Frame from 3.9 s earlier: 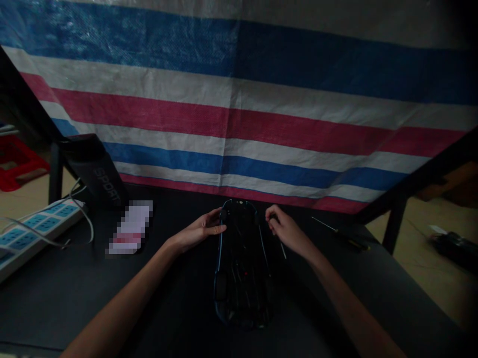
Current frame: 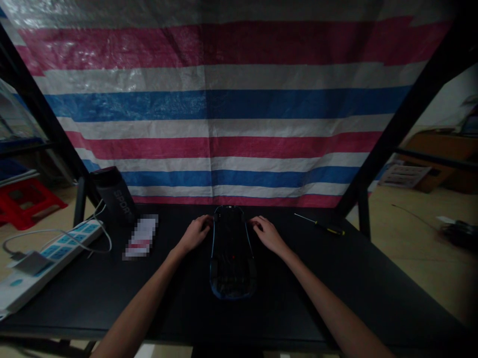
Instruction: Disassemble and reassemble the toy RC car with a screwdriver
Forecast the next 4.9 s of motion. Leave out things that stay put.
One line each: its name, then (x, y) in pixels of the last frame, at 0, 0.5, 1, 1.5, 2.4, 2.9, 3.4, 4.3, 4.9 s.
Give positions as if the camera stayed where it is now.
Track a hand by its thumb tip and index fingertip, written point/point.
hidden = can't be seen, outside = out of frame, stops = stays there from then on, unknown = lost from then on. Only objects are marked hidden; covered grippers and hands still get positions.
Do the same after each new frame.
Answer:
small black-handled screwdriver: hidden hidden (268, 224) (258, 220) (250, 215) (254, 219) (256, 214) (256, 217) (256, 218)
left hand: (209, 227)/(215, 223) (210, 227)/(217, 222) (235, 239)/(243, 232) (236, 242)/(244, 237) (247, 250)/(248, 235) stops
right hand: (248, 227)/(248, 220) (249, 227)/(249, 220) (260, 216)/(263, 209) (258, 220)/(255, 211) (246, 217)/(245, 218) (249, 223)/(243, 218) (253, 217)/(248, 215) (251, 219)/(248, 219) (251, 220)/(249, 222)

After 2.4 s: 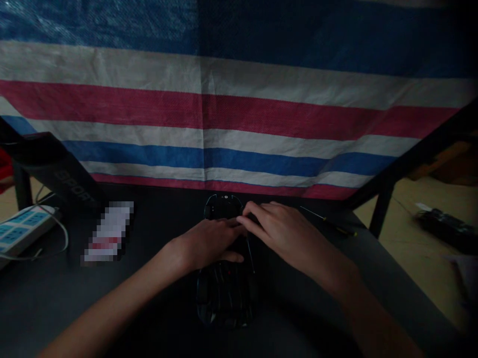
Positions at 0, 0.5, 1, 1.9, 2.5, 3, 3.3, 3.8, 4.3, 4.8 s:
small black-handled screwdriver: (253, 220) (258, 224) (261, 217) (261, 221) (261, 223) (258, 229) (259, 227) (260, 224) (261, 224) (261, 229)
right hand: (247, 223)/(245, 222) (250, 230)/(243, 222) (256, 222)/(250, 218) (252, 223)/(249, 223) (253, 226)/(250, 228) (251, 229)/(247, 228) (253, 230)/(248, 225) (253, 228)/(249, 227) (256, 226)/(253, 223) (254, 233)/(247, 224)

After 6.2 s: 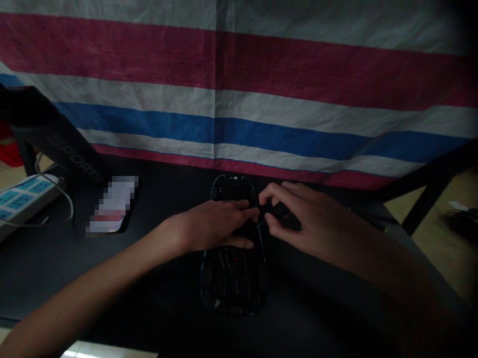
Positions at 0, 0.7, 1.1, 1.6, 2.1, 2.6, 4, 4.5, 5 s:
right hand: (269, 215)/(262, 208) (270, 217)/(264, 211) (269, 219)/(260, 207) (265, 209)/(262, 208) (271, 209)/(267, 207) (270, 212)/(265, 207) (286, 219)/(271, 231) (270, 198)/(266, 197) (269, 226)/(264, 221)

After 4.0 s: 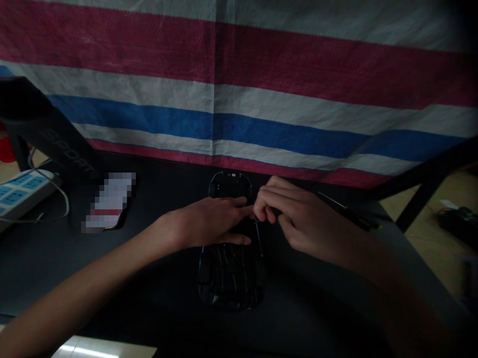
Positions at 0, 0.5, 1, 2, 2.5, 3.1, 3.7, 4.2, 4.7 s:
small black-handled screwdriver: (273, 213) (283, 203) (276, 211) (279, 206) (279, 210) (280, 205) (276, 207) stops
left hand: (251, 244)/(252, 225) (252, 244)/(257, 219) stops
right hand: (284, 216)/(269, 228) (268, 195)/(265, 194) (268, 223)/(262, 218) (272, 214)/(261, 205) (272, 217)/(263, 208) (268, 207)/(265, 205) (268, 212)/(259, 204) (265, 210)/(260, 209) (267, 211)/(259, 209)

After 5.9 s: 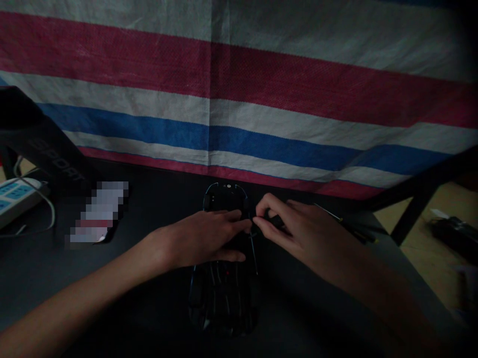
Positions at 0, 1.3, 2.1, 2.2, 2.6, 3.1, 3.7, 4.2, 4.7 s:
small black-handled screwdriver: (273, 221) (260, 236) (272, 219) (271, 218) (266, 250) (282, 212) (261, 232) stops
left hand: (246, 261)/(254, 233) (244, 262)/(245, 247) (246, 263)/(253, 236) (246, 262)/(250, 237) (245, 257)/(247, 237) (250, 258)/(252, 238) (251, 250)/(251, 242) (251, 245)/(248, 240) (249, 240)/(246, 238)
right hand: (260, 223)/(259, 221) (265, 236)/(254, 250) (272, 229)/(257, 228) (270, 228)/(252, 226) (269, 230)/(275, 230) (284, 203)/(280, 187) (256, 225)/(250, 212) stops

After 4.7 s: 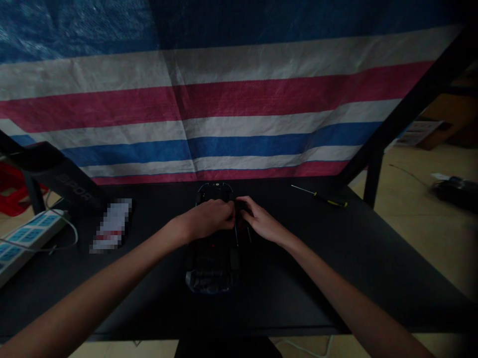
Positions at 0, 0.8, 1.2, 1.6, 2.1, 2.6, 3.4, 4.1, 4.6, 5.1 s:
small black-handled screwdriver: (244, 217) (247, 214) (262, 202) (270, 198) (267, 196) (225, 200) (190, 204) (192, 207) stops
left hand: (233, 222)/(231, 222) (240, 219)/(240, 221) (253, 217)/(246, 216) (263, 215)/(256, 212) (200, 202)/(201, 183) (198, 214)/(196, 188) (196, 219)/(195, 190) stops
right hand: (241, 212)/(233, 202) (243, 211)/(236, 201) (256, 194)/(253, 185) (266, 188)/(263, 187) (267, 185)/(265, 190) (220, 189)/(222, 196) (183, 208)/(184, 210) (189, 212)/(184, 211) (190, 210)/(183, 211) (185, 210)/(187, 211)

